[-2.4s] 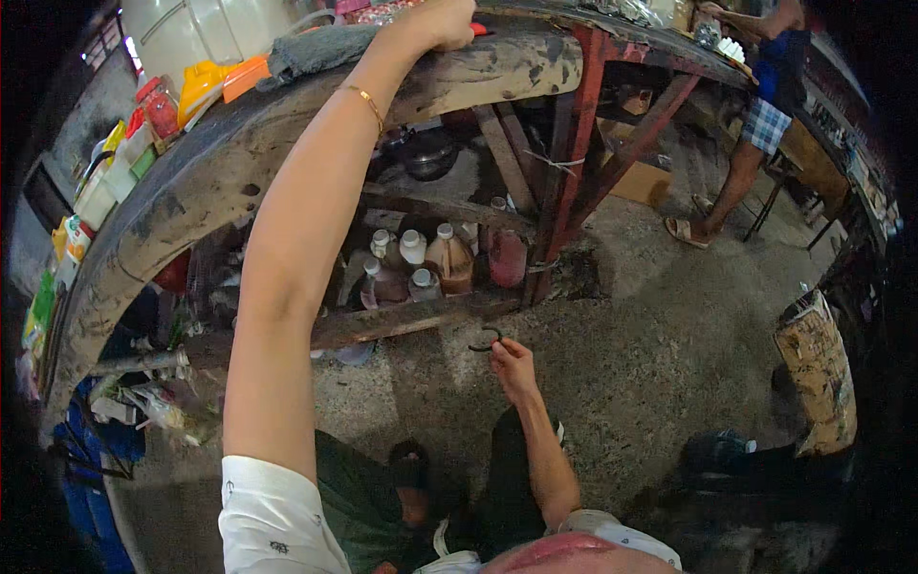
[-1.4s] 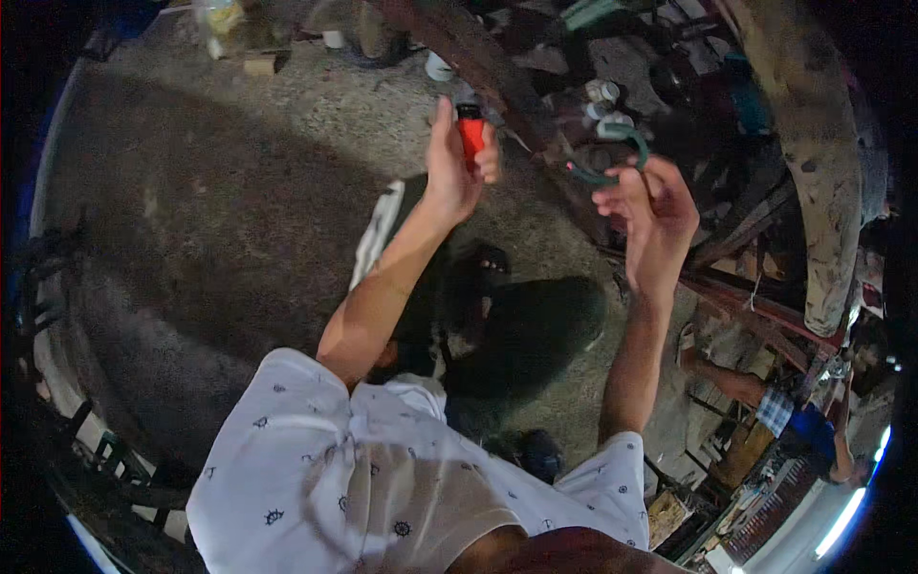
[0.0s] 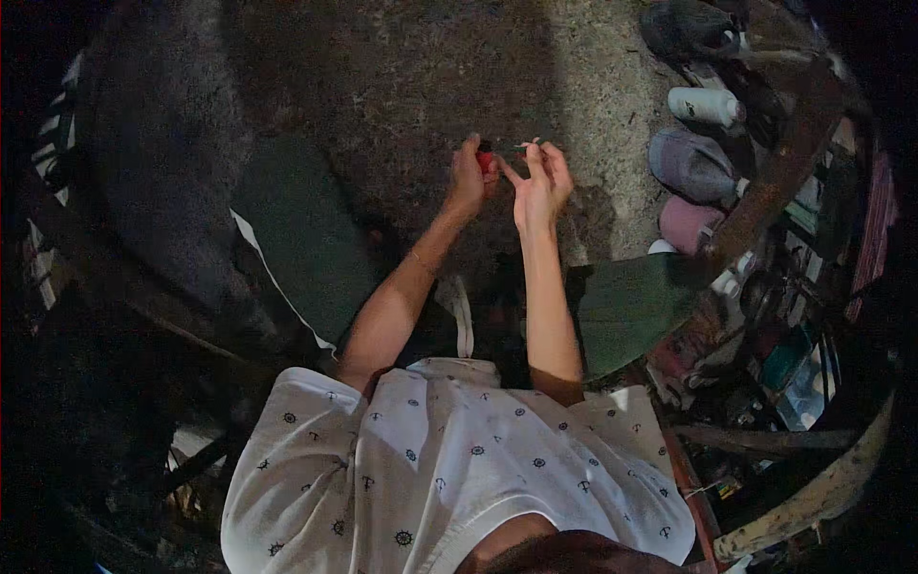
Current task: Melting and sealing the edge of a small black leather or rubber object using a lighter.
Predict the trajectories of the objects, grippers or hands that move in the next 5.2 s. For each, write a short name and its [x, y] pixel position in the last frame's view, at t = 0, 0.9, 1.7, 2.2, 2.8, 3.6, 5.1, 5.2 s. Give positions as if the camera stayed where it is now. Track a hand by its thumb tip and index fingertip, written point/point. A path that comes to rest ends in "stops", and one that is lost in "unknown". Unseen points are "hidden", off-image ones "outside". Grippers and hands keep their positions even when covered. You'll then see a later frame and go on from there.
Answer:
red lighter: [486, 159] [485, 155] [485, 155] [482, 155] [478, 153] [484, 115] [490, 106] [490, 106]
left hand: [474, 135]/[487, 170] [472, 132]/[487, 161] [472, 130]/[486, 162] [470, 132]/[486, 154] [449, 127]/[483, 163] [473, 84]/[508, 121] [495, 103]/[499, 120] [495, 103]/[499, 121]

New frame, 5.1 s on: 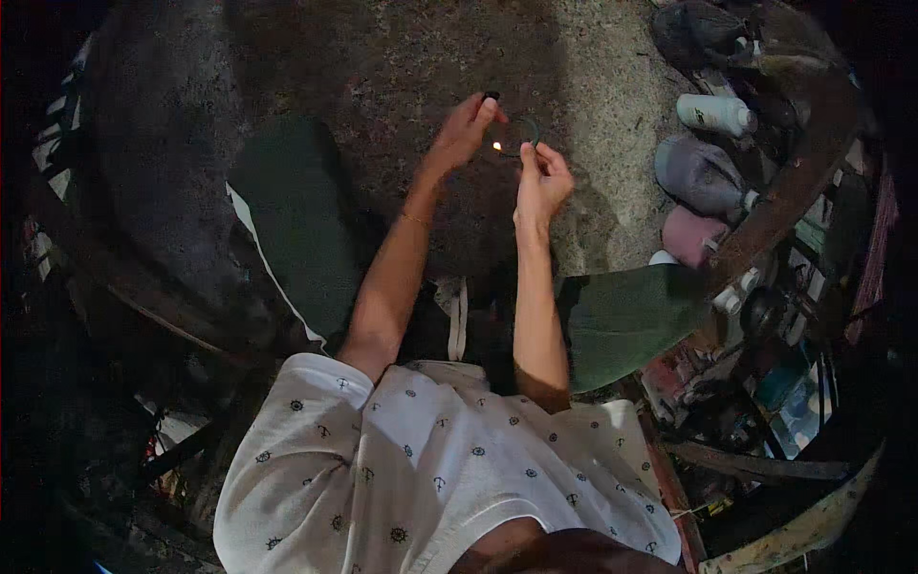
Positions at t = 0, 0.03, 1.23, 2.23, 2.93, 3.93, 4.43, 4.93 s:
red lighter: [489, 102] [489, 102] [487, 102] [492, 106] [501, 111] [466, 114] [488, 140] [490, 165]
dark green curved coil piece: [521, 138] [521, 138] [518, 142] [518, 143] [514, 138] [552, 142] [550, 129] [531, 133]
left hand: [494, 98]/[499, 117] [494, 98]/[498, 118] [492, 100]/[494, 114] [509, 110]/[498, 112] [494, 97]/[497, 127] [447, 82]/[470, 124] [473, 111]/[481, 149] [487, 143]/[486, 165]
right hand: [527, 144]/[533, 146] [528, 144]/[534, 146] [525, 146]/[533, 147] [525, 151]/[532, 150] [527, 152]/[524, 154] [563, 155]/[548, 149] [562, 144]/[557, 140] [540, 142]/[543, 140]

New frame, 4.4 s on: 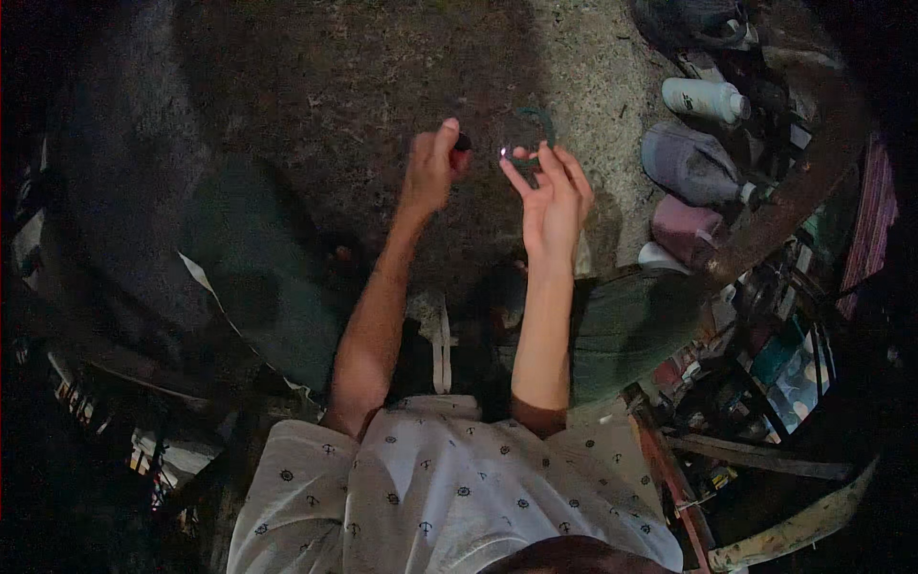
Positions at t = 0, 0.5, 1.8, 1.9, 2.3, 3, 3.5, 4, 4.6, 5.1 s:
red lighter: [459, 149] [464, 172] [465, 167] [462, 166] [462, 167] [464, 166] [444, 154] [503, 42] [493, 147] [477, 168]
dark green curved coil piece: [529, 132] [506, 133] [502, 141] [499, 139] [497, 139] [499, 141] [502, 141] [514, 147] [481, 190] [504, 195]
left hand: [440, 118]/[452, 158] [458, 149]/[460, 171] [457, 144]/[463, 174] [455, 143]/[461, 174] [453, 142]/[458, 180] [454, 141]/[460, 181] [424, 125]/[443, 163] [534, 51]/[502, 67] [501, 153]/[489, 146] [505, 160]/[478, 165]
right hand: [543, 149]/[537, 144] [517, 144]/[521, 140] [511, 148]/[515, 145] [510, 147]/[514, 144] [508, 146]/[514, 143] [507, 146]/[514, 142] [510, 148]/[514, 148] [521, 161]/[521, 165] [489, 188]/[487, 191] [511, 205]/[511, 204]

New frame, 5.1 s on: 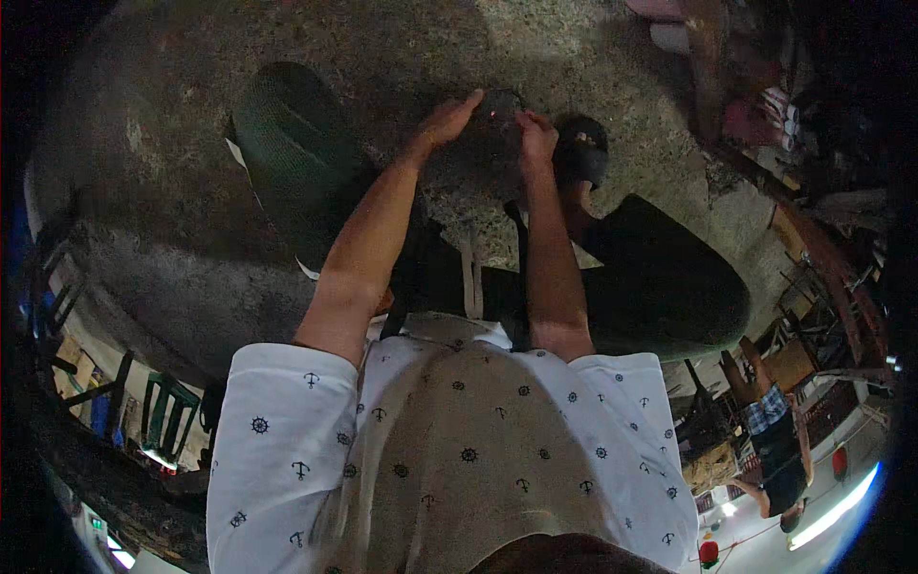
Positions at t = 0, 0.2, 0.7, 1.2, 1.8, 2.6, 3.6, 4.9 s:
red lighter: [466, 111] [469, 119] [464, 134] [470, 131] [466, 127] [451, 96] [469, 110] [471, 102]
dark green curved coil piece: [506, 108] [511, 107] [500, 111] [502, 115] [497, 110] [501, 118] [502, 130] [510, 126]
left hand: [474, 90]/[466, 106] [480, 99]/[470, 128] [471, 113]/[458, 139] [474, 124]/[473, 118] [473, 124]/[472, 117] [469, 93]/[453, 116] [485, 105]/[467, 118] [483, 96]/[468, 111]
right hand: [519, 110]/[519, 108] [522, 114]/[525, 113] [511, 116]/[512, 114] [511, 114]/[513, 118] [505, 112]/[510, 114] [515, 121]/[517, 125] [512, 133]/[514, 134] [518, 131]/[518, 137]

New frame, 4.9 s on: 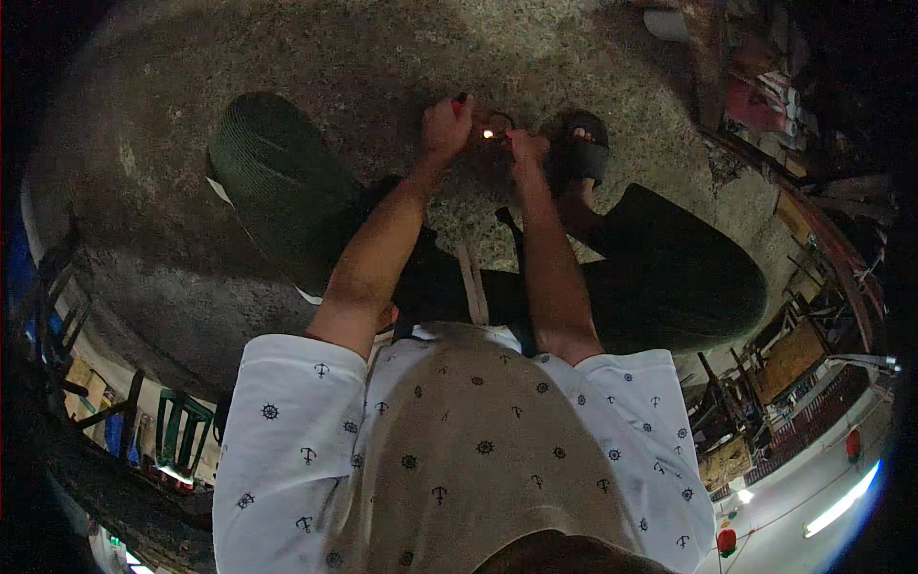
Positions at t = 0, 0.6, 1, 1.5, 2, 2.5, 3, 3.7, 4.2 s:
red lighter: [458, 105] [416, 97] [417, 93] [446, 99] [445, 95] [430, 90] [439, 88] [452, 84] [478, 107]
left hand: [469, 98]/[456, 114] [433, 106]/[424, 101] [434, 100]/[426, 102] [455, 102]/[445, 114] [458, 100]/[445, 109] [448, 91]/[439, 101] [453, 92]/[443, 103] [460, 91]/[447, 99] [487, 104]/[475, 105]
right hand: [509, 129]/[509, 136] [506, 130]/[513, 134] [502, 122]/[506, 128] [506, 125]/[504, 131] [502, 129]/[516, 139] [508, 128]/[517, 132] [508, 129]/[535, 140] [514, 129]/[512, 135] [517, 128]/[520, 136]

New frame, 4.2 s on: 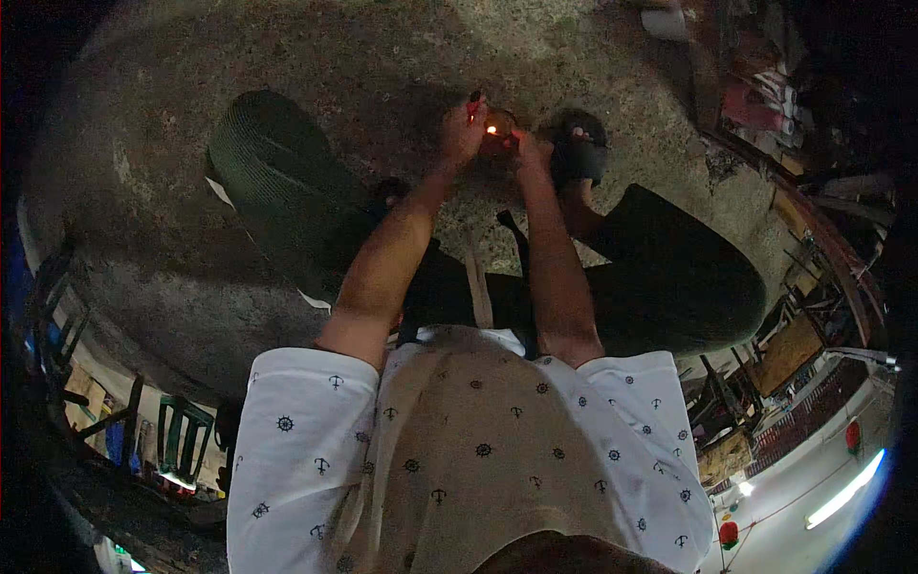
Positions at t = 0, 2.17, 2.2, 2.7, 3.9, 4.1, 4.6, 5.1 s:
red lighter: [473, 108] [450, 122] [452, 122] [444, 123] [445, 121] [452, 121] [457, 121] [446, 122]
left hand: [483, 105]/[470, 106] [458, 113]/[447, 100] [459, 112]/[448, 100] [452, 112]/[446, 103] [451, 112]/[442, 100] [456, 113]/[447, 104] [461, 113]/[451, 106] [451, 114]/[442, 106]

